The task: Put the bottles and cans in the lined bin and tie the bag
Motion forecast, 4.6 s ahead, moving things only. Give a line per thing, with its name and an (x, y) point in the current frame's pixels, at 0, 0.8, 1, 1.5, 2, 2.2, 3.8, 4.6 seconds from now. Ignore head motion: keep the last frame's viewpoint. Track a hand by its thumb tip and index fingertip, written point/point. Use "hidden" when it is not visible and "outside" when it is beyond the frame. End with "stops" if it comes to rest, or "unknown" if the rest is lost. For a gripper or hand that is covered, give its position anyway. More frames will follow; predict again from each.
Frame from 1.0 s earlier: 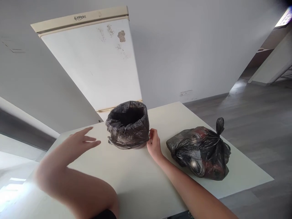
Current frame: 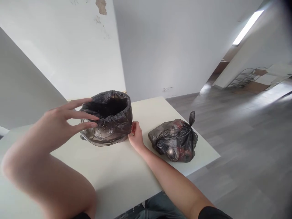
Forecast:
small bin lined with a black bag: (109, 119) (109, 118) (109, 118) (108, 117) (99, 114) (116, 106) (152, 104) (152, 104)
black plastic garbage bag: (174, 141) (174, 141) (174, 141) (174, 141) (174, 141) (174, 141) (149, 154) (108, 142)
right hand: (130, 129)/(131, 126) (130, 130)/(131, 128) (130, 130)/(131, 128) (130, 130)/(131, 128) (130, 134)/(129, 130) (127, 137)/(126, 137) (101, 183)/(95, 185) (122, 133)/(120, 130)

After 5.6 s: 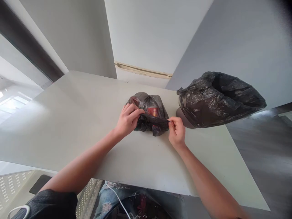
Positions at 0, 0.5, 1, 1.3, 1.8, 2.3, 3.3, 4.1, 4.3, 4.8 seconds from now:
clear plastic bottle with a teal cap: hidden hidden hidden hidden (161, 115) (161, 115) (168, 116) (163, 121) (144, 97) (73, 81)
left hand: (137, 112)/(144, 113) (128, 107)/(135, 106) (135, 109)/(131, 98) (137, 108)/(132, 97) (120, 106)/(127, 95) (143, 118)/(141, 120) (141, 123)/(147, 120) (149, 126)/(151, 110) (133, 106)/(124, 92) (92, 94)/(80, 92)
right hand: (171, 122)/(168, 120) (169, 127)/(171, 124) (164, 124)/(161, 115) (171, 122)/(167, 112) (171, 127)/(172, 107) (170, 127)/(162, 125) (176, 122)/(179, 118) (186, 128)/(185, 120) (174, 129)/(186, 113) (153, 132)/(148, 127)

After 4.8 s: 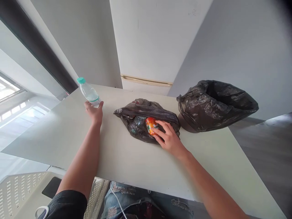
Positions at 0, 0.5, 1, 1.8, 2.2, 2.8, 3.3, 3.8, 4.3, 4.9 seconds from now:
black plastic garbage bag: (146, 120) (146, 120) (154, 122) (155, 125) (156, 125) (155, 125) (154, 128) stops
clear plastic bottle with a teal cap: (90, 93) (96, 94) stops
clear plastic bottle with a teal cap: (137, 125) (137, 125) (137, 125) (137, 125) (137, 125) (152, 128) (159, 129) (157, 125) (83, 108) (112, 96)
orange soda can: (152, 126) (163, 125) (165, 125) stops
left hand: (103, 103)/(93, 101) (102, 101)/(89, 98) (137, 111)/(137, 106) (133, 109)/(133, 111) (133, 110)/(134, 105) (146, 131)/(159, 126) (151, 130)/(157, 117) (150, 129)/(149, 113) (108, 115)/(106, 99) (119, 104)/(112, 102)
right hand: (156, 135)/(151, 131) (165, 130)/(164, 131) (159, 139)/(151, 138) (151, 149)/(143, 150) (151, 142)/(145, 135) (151, 141)/(148, 134) (172, 143)/(170, 135) (186, 141)/(175, 125) (156, 135)/(153, 135) (159, 133)/(155, 134)

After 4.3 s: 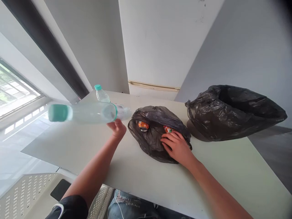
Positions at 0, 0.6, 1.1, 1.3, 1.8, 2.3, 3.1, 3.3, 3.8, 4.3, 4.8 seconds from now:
clear plastic bottle with a teal cap: (102, 96) (102, 96) (102, 96) (102, 96) (102, 96) (102, 96) (102, 96) (102, 96) (76, 83) (84, 118) (84, 117)
clear plastic bottle with a teal cap: (94, 113) (119, 101) (104, 101) stops
orange soda can: (169, 130) (169, 130) (176, 131) (177, 132) (169, 138) (98, 119) (118, 125) stops
left hand: (116, 120)/(114, 104) (126, 108)/(119, 106) (124, 106)/(112, 101) (127, 112)/(125, 107) (169, 151)/(171, 126) (105, 121)/(91, 114) (118, 123)/(104, 112) (119, 100)/(109, 90) (74, 78)/(42, 57) (82, 110)/(70, 100) (83, 113)/(60, 104)
right hand: (164, 142)/(160, 141) (166, 140)/(162, 140) (175, 137)/(170, 130) (175, 135)/(173, 126) (190, 143)/(183, 134) (161, 142)/(158, 144) stops

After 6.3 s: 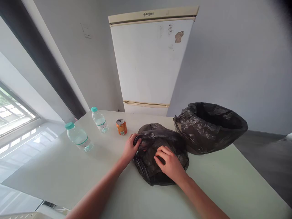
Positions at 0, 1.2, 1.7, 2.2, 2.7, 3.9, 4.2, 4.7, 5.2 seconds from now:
black plastic garbage bag: (160, 153) (161, 165) (161, 165) (161, 162) (156, 174) (160, 194) (165, 200) (165, 174) (159, 168)
orange soda can: hidden (167, 151) (124, 137) (110, 143) (109, 147) stops
left hand: (141, 139)/(141, 138) (137, 149)/(140, 134) (131, 146)/(127, 134) (116, 147)/(109, 145) (133, 172)/(131, 161) (133, 139)/(134, 139) (145, 164)/(140, 154) (164, 159)/(165, 144) (170, 165)/(170, 148)
right hand: (157, 156)/(154, 158) (175, 153)/(173, 139) (157, 161)/(155, 145) (168, 147)/(167, 136) (167, 194)/(157, 188) (199, 180)/(195, 186) (195, 177)/(188, 170) (191, 174)/(191, 158) (183, 171)/(177, 158)

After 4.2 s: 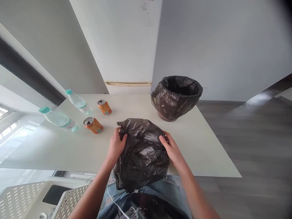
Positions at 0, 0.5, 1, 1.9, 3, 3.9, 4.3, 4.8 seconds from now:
black plastic garbage bag: (141, 153) (139, 137) (136, 134) (135, 132) (136, 144) (134, 139) (132, 136) (136, 135)
left hand: (126, 134)/(122, 128) (137, 127)/(138, 116) (144, 130)/(145, 119) (132, 118)/(130, 110) (130, 167)/(133, 148) (120, 133)/(120, 136) (139, 136)/(138, 125) (138, 135)/(136, 125)
right hand: (161, 135)/(159, 132) (159, 134)/(160, 124) (154, 133)/(151, 126) (149, 129)/(151, 120) (165, 173)/(156, 159) (148, 129)/(153, 134) (141, 131)/(138, 121) (139, 136)/(136, 127)

